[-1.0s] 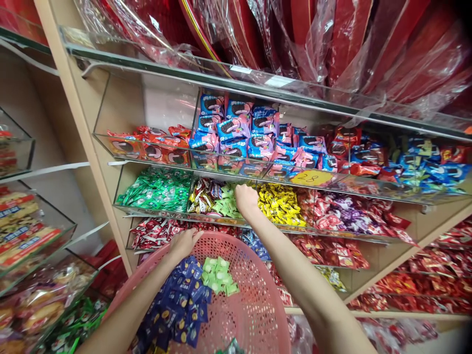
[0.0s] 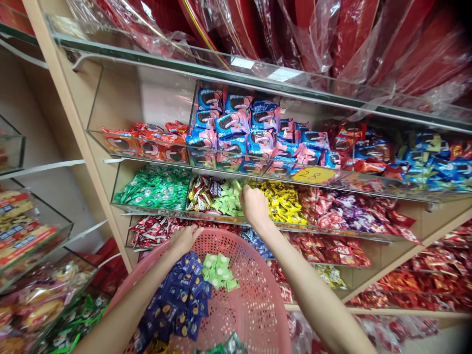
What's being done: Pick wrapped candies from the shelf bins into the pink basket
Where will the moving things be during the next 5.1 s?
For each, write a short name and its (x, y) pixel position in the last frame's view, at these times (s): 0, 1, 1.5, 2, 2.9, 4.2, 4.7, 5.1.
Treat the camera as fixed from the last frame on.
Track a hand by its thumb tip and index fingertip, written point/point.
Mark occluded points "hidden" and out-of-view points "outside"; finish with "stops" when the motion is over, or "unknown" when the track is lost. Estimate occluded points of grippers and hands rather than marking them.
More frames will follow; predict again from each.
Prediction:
pink perforated plastic basket: (202, 306) (202, 315) (202, 317) (203, 315) (202, 315) (201, 320) (200, 315) (201, 314)
light green wrapped candy: hidden (215, 237) (215, 245) (216, 242) (219, 249) (212, 265) hidden hidden

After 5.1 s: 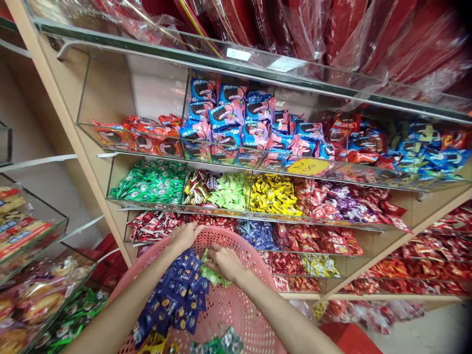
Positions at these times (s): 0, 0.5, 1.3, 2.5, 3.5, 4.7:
light green wrapped candy: hidden hidden hidden hidden (223, 191) (205, 242)
right hand: (206, 264)/(208, 260) (219, 195)/(218, 196) (210, 202)/(212, 200) (213, 202)/(212, 198) (228, 188)/(228, 190) (209, 245)/(205, 231)

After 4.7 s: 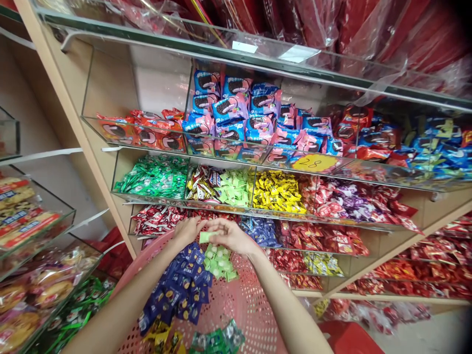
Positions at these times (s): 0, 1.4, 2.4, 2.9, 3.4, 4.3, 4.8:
light green wrapped candy: hidden hidden hidden hidden hidden (221, 199) (201, 239)
left hand: (206, 221)/(201, 224) (209, 221)/(203, 225) (201, 218)/(194, 222) stops
right hand: (210, 240)/(207, 226) (215, 242)/(214, 243) (227, 188)/(231, 184) (233, 185)/(234, 182) (228, 192)/(232, 183) (226, 195)/(228, 196) (207, 237)/(206, 242)

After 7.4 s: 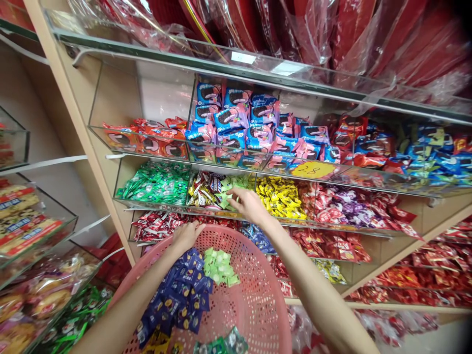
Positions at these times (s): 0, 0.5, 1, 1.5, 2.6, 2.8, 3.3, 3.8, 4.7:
light green wrapped candy: hidden hidden hidden (226, 193) (214, 236) (214, 237) (220, 235) (219, 236) (221, 238)
right hand: (228, 201)/(225, 199) (227, 207)/(217, 201) (226, 207)/(218, 202) (222, 199)/(220, 192) (212, 243)/(208, 234) (211, 244)/(211, 233) (216, 241)/(218, 231) (218, 242)/(220, 233) (216, 242)/(217, 237)

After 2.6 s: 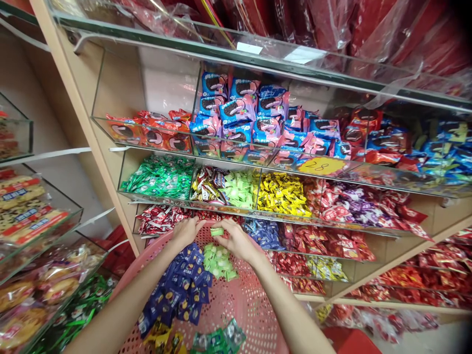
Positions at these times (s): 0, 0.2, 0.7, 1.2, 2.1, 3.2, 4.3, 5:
light green wrapped candy: (217, 231) (217, 232) (223, 229) (222, 230) (224, 233) (217, 244) (221, 248) hidden
right hand: (215, 237)/(211, 229) (214, 238)/(214, 228) (218, 236)/(221, 226) (221, 237)/(223, 228) (219, 237)/(220, 232) (216, 239)/(215, 235) (225, 250)/(220, 246) (227, 250)/(221, 248)

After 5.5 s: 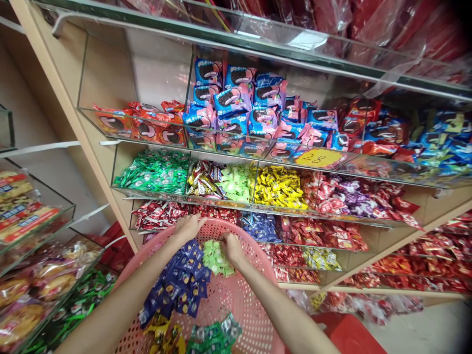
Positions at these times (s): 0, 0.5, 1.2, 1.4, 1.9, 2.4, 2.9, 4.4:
pink perforated plastic basket: (200, 296) (200, 294) (203, 289) (202, 290) (201, 289) (201, 287) (202, 286) (199, 293)
light green wrapped candy: hidden hidden hidden hidden hidden (238, 186) (219, 200) (218, 242)
right hand: (226, 245)/(219, 245) (224, 243)/(221, 243) (220, 212)/(222, 216) (236, 197)/(233, 197) (238, 198)/(237, 200) (236, 188)/(235, 191) (226, 205)/(227, 209) (223, 242)/(222, 240)

